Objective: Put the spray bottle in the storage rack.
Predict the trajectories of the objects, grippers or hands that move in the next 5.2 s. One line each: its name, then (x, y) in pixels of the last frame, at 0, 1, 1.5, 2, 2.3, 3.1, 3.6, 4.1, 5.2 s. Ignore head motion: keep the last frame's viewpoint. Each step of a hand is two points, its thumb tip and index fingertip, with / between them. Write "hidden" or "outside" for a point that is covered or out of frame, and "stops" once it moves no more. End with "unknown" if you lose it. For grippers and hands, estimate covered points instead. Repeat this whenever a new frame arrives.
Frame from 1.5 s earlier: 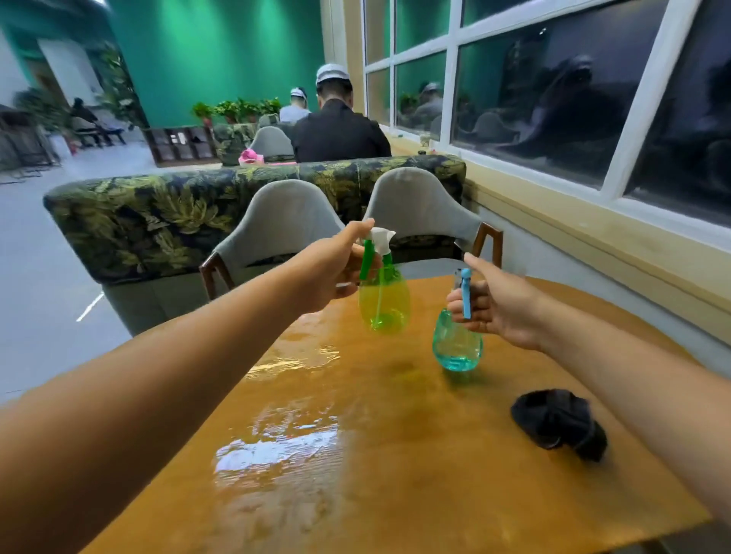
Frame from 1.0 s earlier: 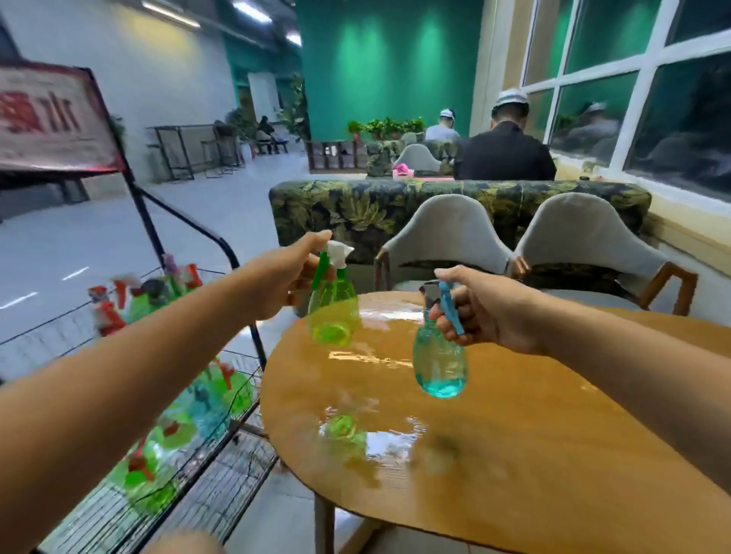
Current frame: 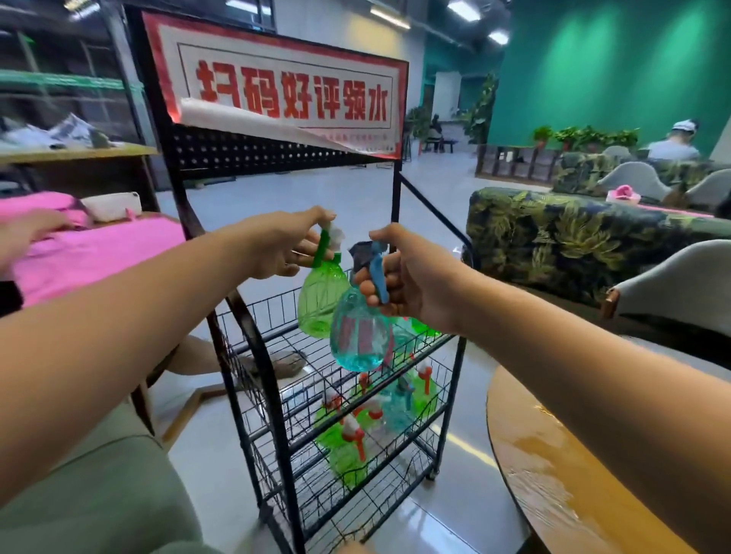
yellow-green spray bottle with green trigger: (323, 292) (326, 325) (326, 323) (324, 323) (329, 317) stops
teal spray bottle with blue trigger: (361, 324) (345, 357) (344, 356) stops
left hand: (334, 218)/(330, 247) (328, 280)/(339, 271) (346, 281)/(333, 279) (349, 277)/(318, 284) (355, 275)/(316, 275) (354, 268)/(364, 263) (355, 264)/(364, 262) (353, 268)/(362, 261) (350, 325)/(373, 306)
right hand: (370, 240)/(356, 283) (348, 298)/(339, 333) (365, 315)/(369, 349) (356, 360)/(367, 377) (363, 357)/(372, 363) (390, 308)/(403, 319) (388, 306)/(397, 311) (390, 305)/(398, 316) (400, 302)/(410, 314)

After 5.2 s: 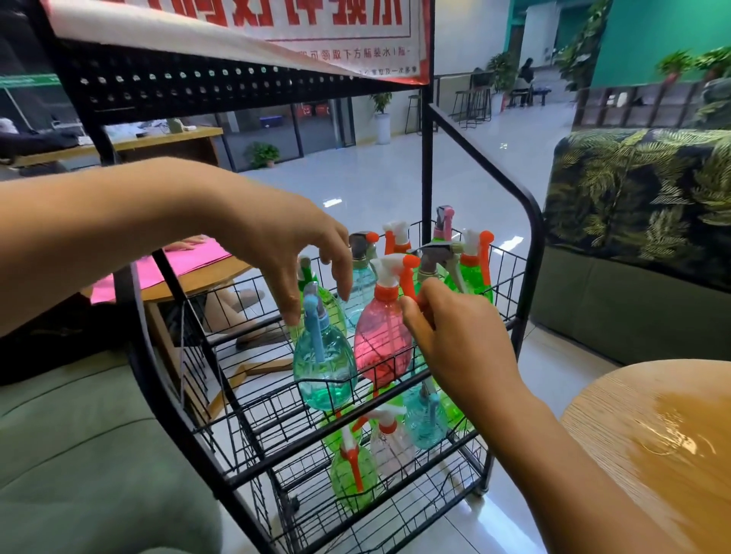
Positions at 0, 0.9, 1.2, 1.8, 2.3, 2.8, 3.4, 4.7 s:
teal spray bottle with blue trigger: (323, 359) (338, 354) stops
pink spray bottle with orange trigger: (383, 334) (390, 330) stops
teal spray bottle with gray trigger: (427, 274) (427, 274) (427, 274) (427, 274) (427, 274) (427, 274) (431, 297) (430, 298)
left hand: (300, 337)/(352, 304) (333, 317)/(351, 303) (321, 289)/(381, 276) (384, 214)/(395, 209) (402, 205)/(408, 205) (401, 221)/(408, 227) (420, 212)/(394, 227) (463, 212)/(458, 213)
right hand: (405, 296)/(421, 315) (398, 295)/(417, 303) (435, 272)/(442, 288) (396, 301)/(410, 296) (400, 294)/(408, 294) (466, 280)/(472, 266) (460, 287)/(461, 292) (480, 261)/(486, 259)

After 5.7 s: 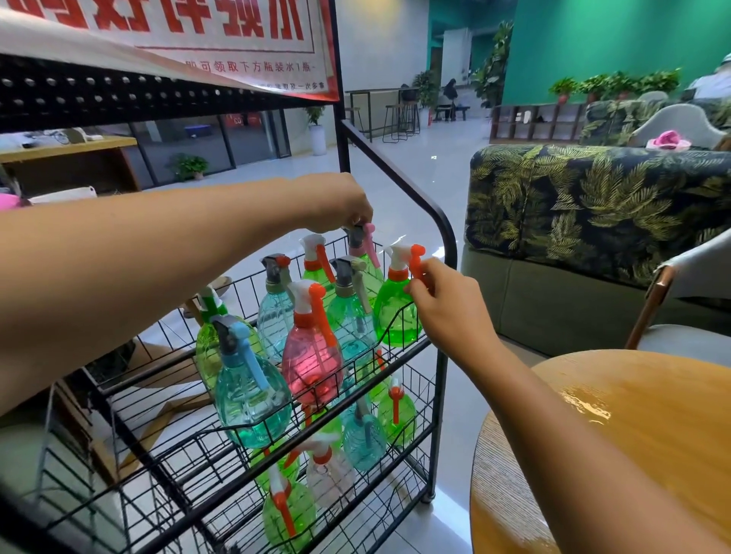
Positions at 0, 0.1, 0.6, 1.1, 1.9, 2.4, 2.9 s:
lime spray bottle with red trigger: (289, 514) (289, 514) (289, 514) (289, 514) (289, 514) (281, 533) (288, 537)
left hand: (342, 218)/(357, 222) (343, 215)/(357, 221) (351, 223)/(377, 211) (336, 305)/(349, 274) outside/(278, 526) (271, 467)/(268, 479) (324, 439)/(306, 449)
right hand: (413, 277)/(410, 277) (413, 277)/(410, 278) (424, 288)/(424, 273) (435, 376)/(441, 350) (295, 525)/(307, 513) (280, 524)/(300, 512) (321, 492)/(329, 471)

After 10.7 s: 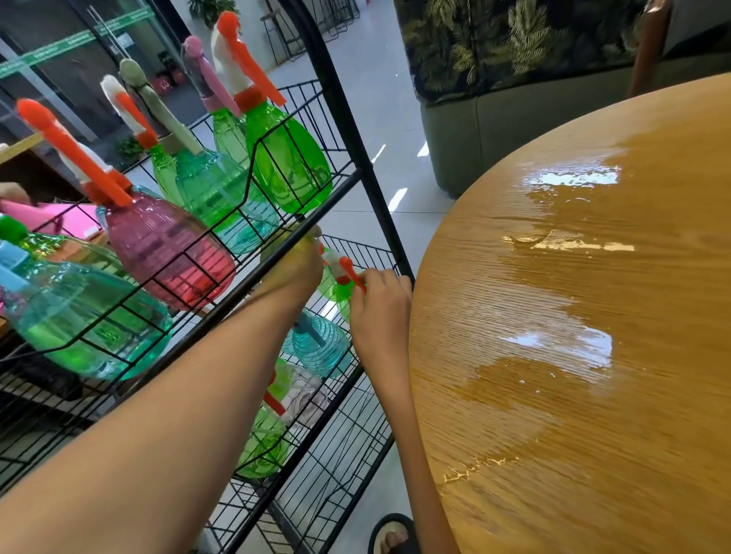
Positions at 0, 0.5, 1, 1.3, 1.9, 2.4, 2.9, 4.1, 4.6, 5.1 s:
lime spray bottle with red trigger: (260, 443) (260, 443) (260, 443) (260, 443) (260, 443) (260, 443) (260, 443) (209, 473) (188, 495) outside
clear spray bottle with red trigger: (303, 400) (303, 400) (303, 400) (303, 400) hidden hidden (244, 423) (237, 458) stops
lime spray bottle with red trigger: (343, 291) (337, 299) (337, 303) (338, 302) (346, 306) stops
right hand: (364, 287)/(364, 280) (361, 293)/(360, 288) (359, 291)/(355, 283) (361, 284)/(354, 278) (359, 319)/(370, 285) (323, 370)/(334, 336) (238, 432)/(255, 414) (221, 442)/(243, 437) (216, 451)/(243, 443) (317, 379)/(331, 379)

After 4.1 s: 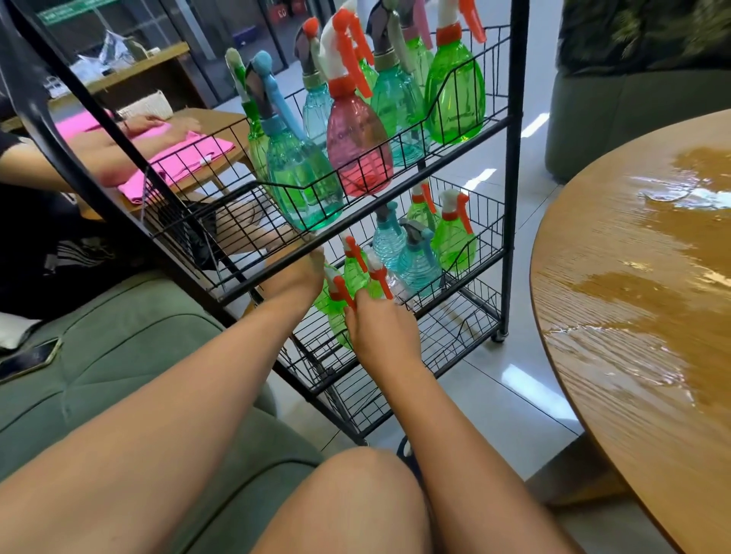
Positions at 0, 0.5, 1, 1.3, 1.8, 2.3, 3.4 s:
lime spray bottle with red trigger: (342, 316) (341, 316) (368, 329) stops
right hand: (350, 301)/(361, 306) (345, 307)/(360, 310) (428, 279)/(439, 282) (435, 274)/(449, 272) (434, 266)/(438, 272) (425, 266)/(432, 268) (422, 257)/(429, 260)

